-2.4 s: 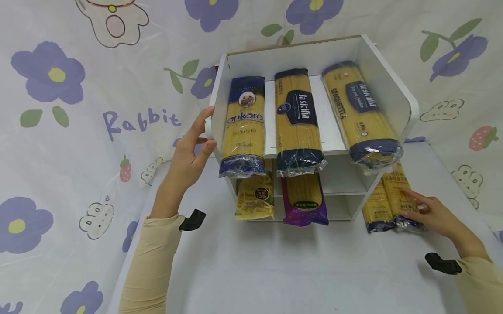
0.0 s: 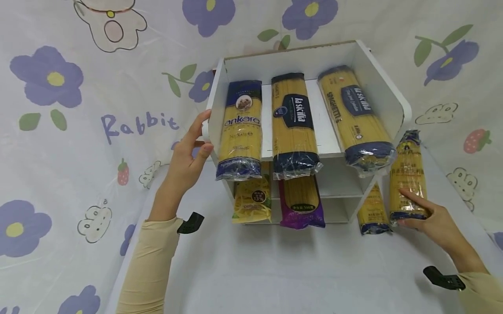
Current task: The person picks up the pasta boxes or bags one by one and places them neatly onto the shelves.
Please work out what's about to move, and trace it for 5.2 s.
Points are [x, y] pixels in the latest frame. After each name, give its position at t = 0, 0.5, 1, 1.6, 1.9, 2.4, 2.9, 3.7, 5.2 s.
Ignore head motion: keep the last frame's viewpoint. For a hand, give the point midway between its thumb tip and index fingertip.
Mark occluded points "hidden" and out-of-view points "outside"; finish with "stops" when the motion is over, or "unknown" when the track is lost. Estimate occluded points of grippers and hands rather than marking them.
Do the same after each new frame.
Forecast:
Moli Pasta spaghetti bag with navy ends: [408, 179] [440, 129] [456, 101] [417, 113] [364, 139] [307, 192] [296, 215] [303, 209] [338, 184]
right hand: [389, 199] [408, 178] [414, 175] [395, 192] [382, 207] [358, 223] [352, 225] [349, 225] [342, 216]

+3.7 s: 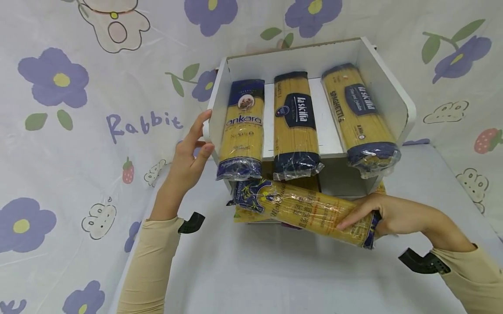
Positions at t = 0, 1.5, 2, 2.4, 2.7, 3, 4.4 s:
Moli Pasta spaghetti bag with navy ends: [305, 209] [341, 184] [349, 185] [350, 184] [350, 181] stops
right hand: [352, 227] [345, 217] [348, 214] [345, 213] [346, 209] [345, 208] [365, 208]

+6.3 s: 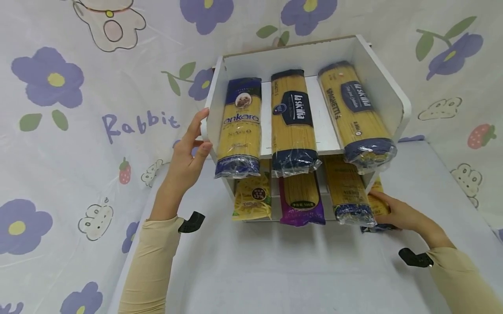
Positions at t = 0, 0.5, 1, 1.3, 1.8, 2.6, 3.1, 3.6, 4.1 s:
Moli Pasta yellow spaghetti bag with blue ends: [376, 197] [381, 194] [385, 190] [413, 151] [443, 121] [313, 213] [309, 231] [309, 241] [311, 255]
right hand: [362, 200] [366, 198] [372, 197] [391, 182] [409, 177] [362, 217] [344, 230] [343, 239] [342, 252]

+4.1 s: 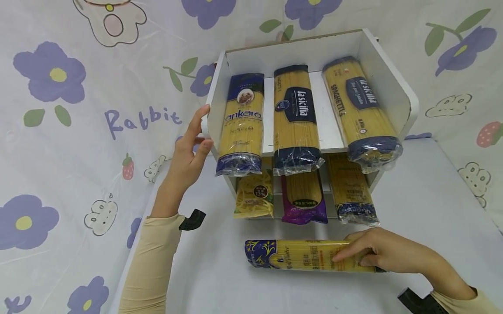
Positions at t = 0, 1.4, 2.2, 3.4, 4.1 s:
Moli Pasta yellow spaghetti bag with blue ends: [312, 256] [335, 232] [341, 229] stops
right hand: [344, 251] [350, 234] [339, 233] [336, 233] [343, 262]

